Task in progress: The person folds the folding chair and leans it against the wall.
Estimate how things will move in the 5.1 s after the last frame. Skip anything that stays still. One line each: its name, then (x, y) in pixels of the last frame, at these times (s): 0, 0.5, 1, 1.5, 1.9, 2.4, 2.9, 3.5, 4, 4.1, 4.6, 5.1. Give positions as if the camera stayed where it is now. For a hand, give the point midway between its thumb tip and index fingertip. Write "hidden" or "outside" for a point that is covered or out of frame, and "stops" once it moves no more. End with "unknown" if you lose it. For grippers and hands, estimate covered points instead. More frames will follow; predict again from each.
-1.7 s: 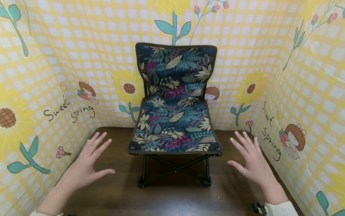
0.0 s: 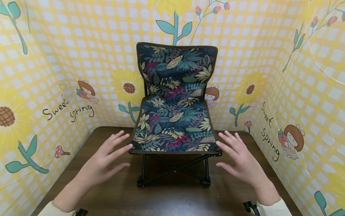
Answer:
left hand: (125, 155) (132, 153) (134, 151) (134, 151) (136, 152) (135, 151) (135, 151) (136, 149) (138, 146) (138, 146) (138, 145) (139, 143)
right hand: (211, 153) (207, 153) (206, 151) (206, 150) (207, 151) (206, 152) (207, 152) (205, 151) (202, 148) (202, 148) (201, 146) (200, 145)

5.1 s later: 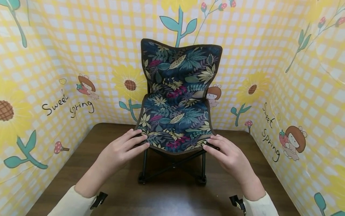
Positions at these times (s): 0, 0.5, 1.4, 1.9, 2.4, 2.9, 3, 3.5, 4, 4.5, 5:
left hand: (139, 144) (140, 141) (145, 138) (147, 136) (148, 135) (149, 133) (149, 132) (152, 130) (156, 128) (161, 128) (164, 126)
right hand: (202, 147) (200, 145) (199, 140) (198, 138) (196, 136) (195, 135) (194, 134) (192, 131) (191, 129) (189, 128) (187, 125)

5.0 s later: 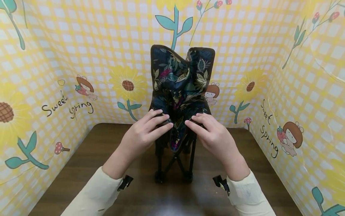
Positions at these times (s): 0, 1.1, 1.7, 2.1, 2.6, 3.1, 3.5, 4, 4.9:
left hand: (162, 125) (166, 125) (167, 124) (168, 123) stops
right hand: (184, 124) (182, 121) (180, 120) (178, 119) (176, 120) (175, 118) (177, 119) (178, 119) (183, 119)

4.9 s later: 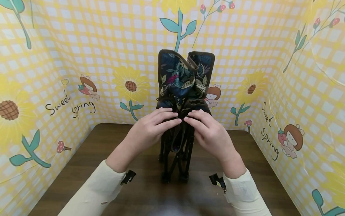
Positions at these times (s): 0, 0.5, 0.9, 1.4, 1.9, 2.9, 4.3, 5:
left hand: (169, 122) (166, 123) (164, 121) (159, 121) (150, 123) (148, 141) (156, 155) (159, 157)
right hand: (184, 121) (187, 121) (191, 121) (197, 121) (205, 123) (208, 136) (190, 151) (186, 154)

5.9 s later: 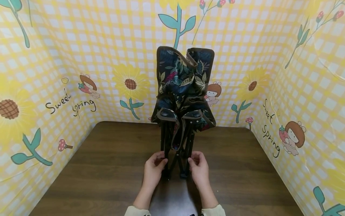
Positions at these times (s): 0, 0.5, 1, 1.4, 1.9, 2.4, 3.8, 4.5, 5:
leaf-patterned folding chair: (181, 106) (181, 106) (181, 106) (181, 105) (180, 105) (180, 103) (179, 98) stops
left hand: (161, 155) (161, 155) (162, 155) (162, 155) (162, 153) (162, 151) (161, 144) (161, 141) (162, 139)
right hand: (184, 155) (184, 155) (183, 155) (183, 155) (182, 153) (182, 151) (180, 143) (179, 141) (179, 138)

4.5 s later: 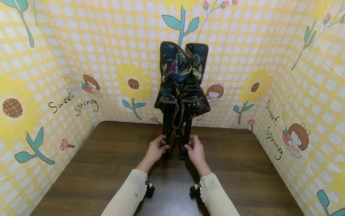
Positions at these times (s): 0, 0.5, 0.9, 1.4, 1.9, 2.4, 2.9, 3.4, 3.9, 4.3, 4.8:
left hand: (163, 141) (163, 138) (163, 136) (164, 135) (163, 133) (163, 131) stops
right hand: (181, 140) (181, 138) (181, 136) (181, 134) (181, 133) (181, 132) stops

